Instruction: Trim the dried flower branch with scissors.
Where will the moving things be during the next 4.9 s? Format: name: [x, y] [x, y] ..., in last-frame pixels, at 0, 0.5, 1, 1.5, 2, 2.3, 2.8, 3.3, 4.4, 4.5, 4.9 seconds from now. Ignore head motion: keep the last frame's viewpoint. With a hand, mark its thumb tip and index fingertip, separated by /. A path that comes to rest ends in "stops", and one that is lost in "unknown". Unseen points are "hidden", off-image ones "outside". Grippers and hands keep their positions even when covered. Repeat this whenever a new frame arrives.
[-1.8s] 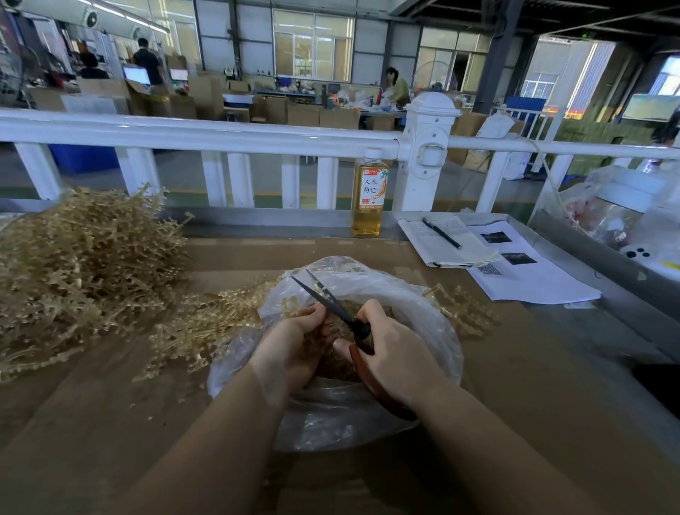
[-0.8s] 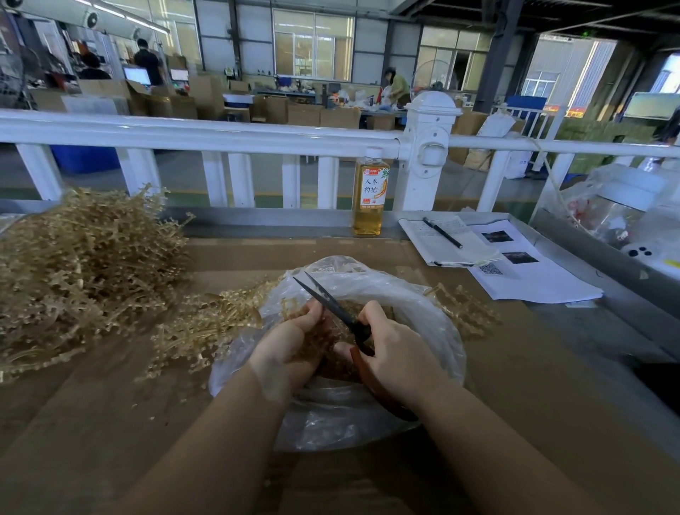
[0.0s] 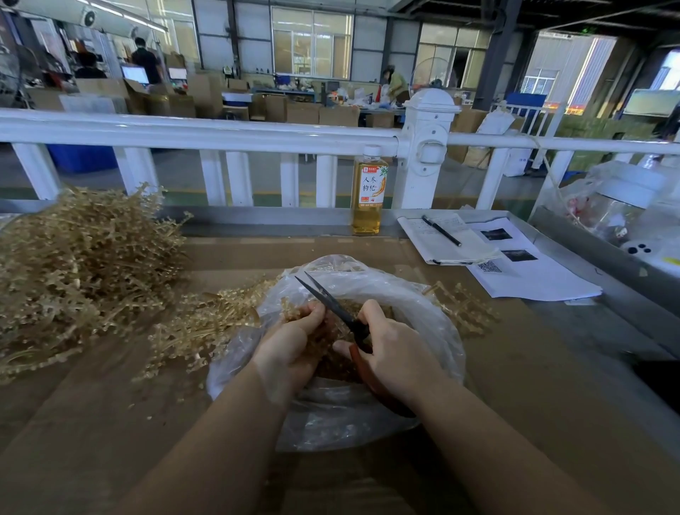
black scissors with red-brown handles: [359, 330] [360, 330] [372, 317] [372, 314] [366, 322] [362, 327] [362, 328] [359, 335] stops
golden dried flower branch: [312, 322] [314, 320] [324, 317] [322, 300] [315, 292] [310, 295] [306, 296] [302, 297] stops
left hand: [329, 307]/[332, 305] [329, 308]/[336, 309] [321, 293]/[332, 306] [326, 308]/[324, 300] [322, 303]/[312, 298] [325, 312]/[311, 293] [325, 313]/[313, 299] [317, 309]/[310, 295] [319, 311]/[317, 296] [321, 312]/[315, 299] [325, 315]/[320, 305]
right hand: [333, 341]/[356, 326] [333, 338]/[356, 323] [338, 321]/[363, 311] [349, 317]/[362, 305] [338, 328]/[359, 310] [334, 334]/[355, 317] [332, 340]/[357, 321] [329, 352]/[351, 329] [332, 348]/[354, 325] stops

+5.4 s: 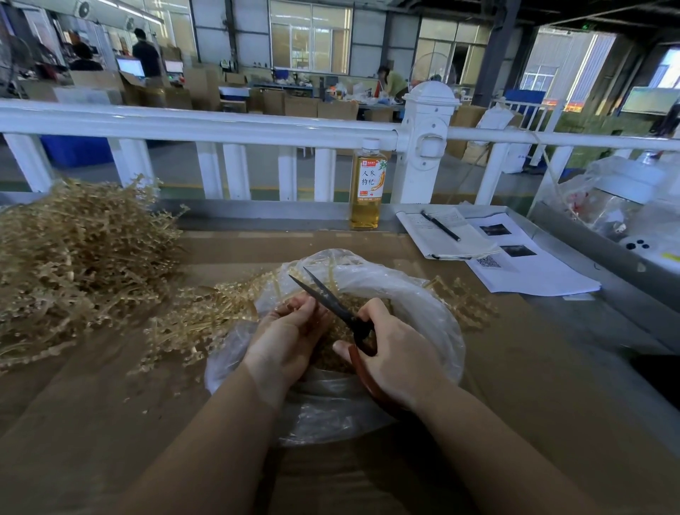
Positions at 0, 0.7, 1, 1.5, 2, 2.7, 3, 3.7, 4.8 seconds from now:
golden dried flower branch: [304, 292] [302, 292] [302, 293] [304, 291] [303, 292] [308, 293] [313, 296] stops
left hand: [317, 301]/[312, 301] [319, 305]/[324, 298] [317, 306]/[322, 297] [318, 299]/[316, 300] [318, 301]/[319, 299] [318, 302]/[316, 293] [312, 287]/[319, 288] [306, 286]/[317, 294] [314, 294]/[300, 299]

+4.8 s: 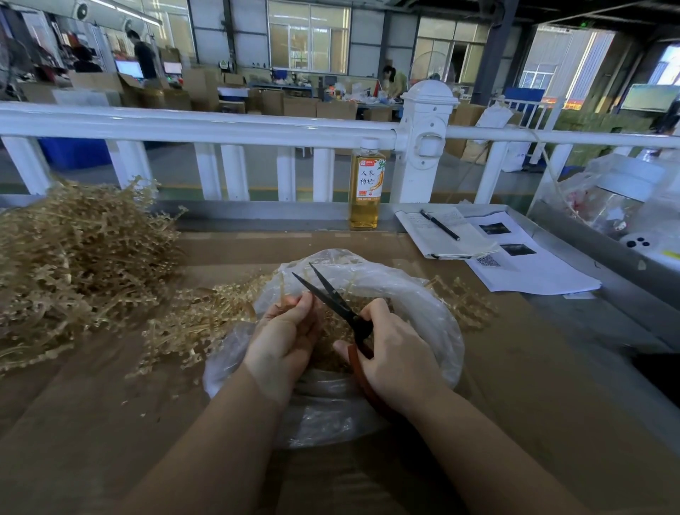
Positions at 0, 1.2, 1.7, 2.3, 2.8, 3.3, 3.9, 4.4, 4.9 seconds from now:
left hand: [313, 295]/[299, 300] [313, 298]/[311, 298] [306, 290]/[319, 292] [313, 301]/[305, 296] [314, 306]/[315, 300] stops
right hand: [332, 344]/[356, 321] [324, 339]/[349, 323] [336, 330]/[364, 317] [331, 344]/[353, 323] stops

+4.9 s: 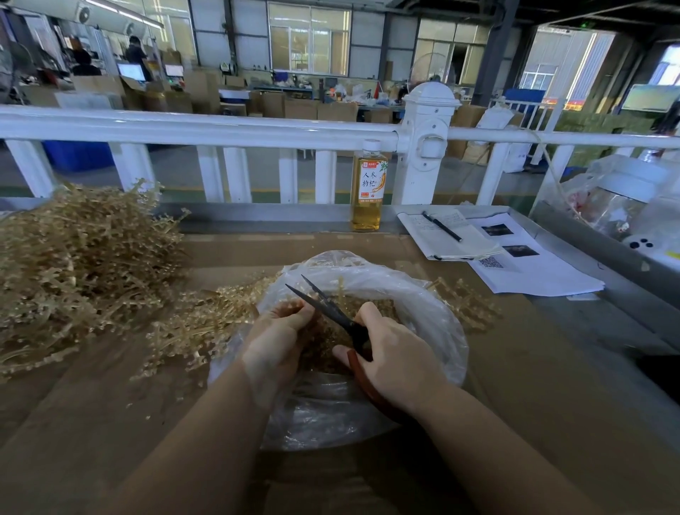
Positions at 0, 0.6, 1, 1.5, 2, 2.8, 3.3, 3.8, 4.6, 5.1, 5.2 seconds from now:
black scissors with red-brown handles: [357, 333] [358, 333] [358, 333] [358, 334] [357, 332] [362, 327] [367, 326] [375, 313] [364, 330] stops
golden dried flower branch: [323, 307] [323, 307] [325, 306] [323, 307] [325, 308] [322, 315] [319, 313] [330, 279] [331, 296] [325, 293] [324, 293]
left hand: [316, 309]/[317, 304] [319, 306]/[317, 304] [322, 307]/[324, 304] [313, 302]/[310, 307] [317, 305]/[315, 308] [311, 326]/[321, 315] [314, 321]/[297, 295] [321, 314]/[328, 273] [318, 314]/[323, 307] [320, 322]/[311, 294] [319, 320]/[311, 293]
right hand: [332, 346]/[357, 328] [331, 342]/[356, 329] [334, 343]/[355, 327] [330, 346]/[355, 329] [331, 341]/[355, 327] [333, 338]/[359, 322] [338, 335]/[363, 321] [342, 323]/[369, 313] [335, 339]/[358, 319] [334, 342]/[360, 325] [333, 343]/[360, 325]

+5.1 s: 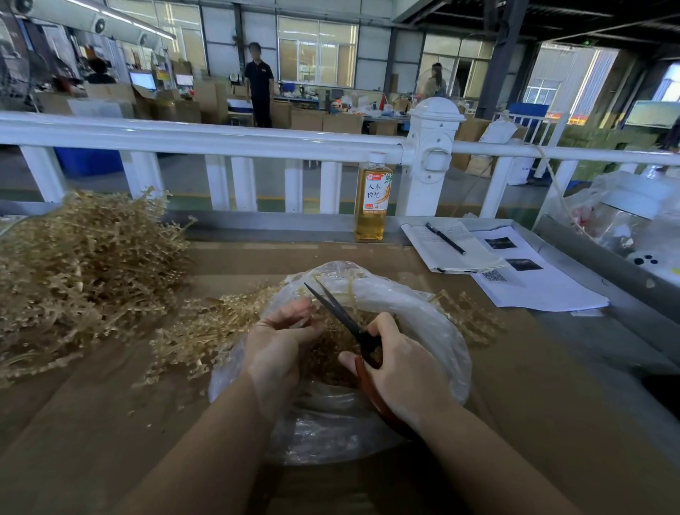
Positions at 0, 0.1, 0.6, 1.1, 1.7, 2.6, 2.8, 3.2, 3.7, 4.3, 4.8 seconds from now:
left hand: [322, 333]/[314, 305] [321, 330]/[314, 304] [321, 324]/[319, 305] [323, 328]/[320, 309] [319, 314]/[312, 307] [321, 320]/[312, 314] stops

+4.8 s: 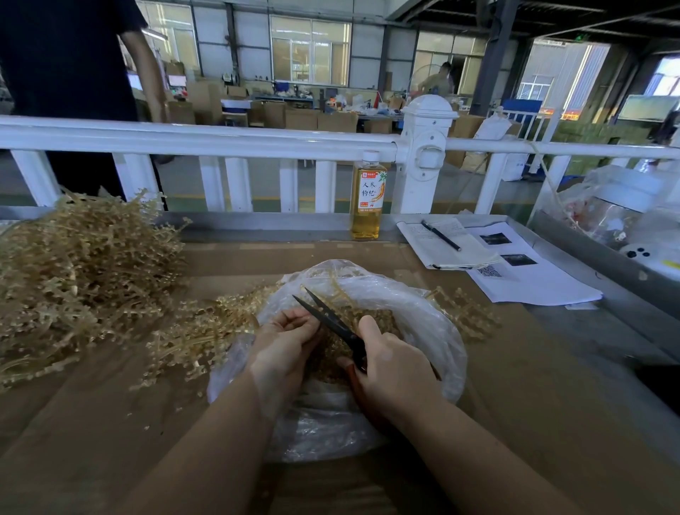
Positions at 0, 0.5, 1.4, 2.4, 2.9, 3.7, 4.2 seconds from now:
left hand: [319, 320]/[311, 314] [319, 319]/[311, 312] [320, 311]/[310, 310] [306, 312]/[305, 310] [301, 312]/[302, 307] [303, 309]/[302, 309] [304, 309]/[297, 312]
right hand: [337, 352]/[356, 336] [336, 352]/[354, 336] [334, 348]/[359, 332] [329, 356]/[355, 334] [331, 358]/[354, 333] [332, 348]/[347, 318] [329, 349]/[346, 329]

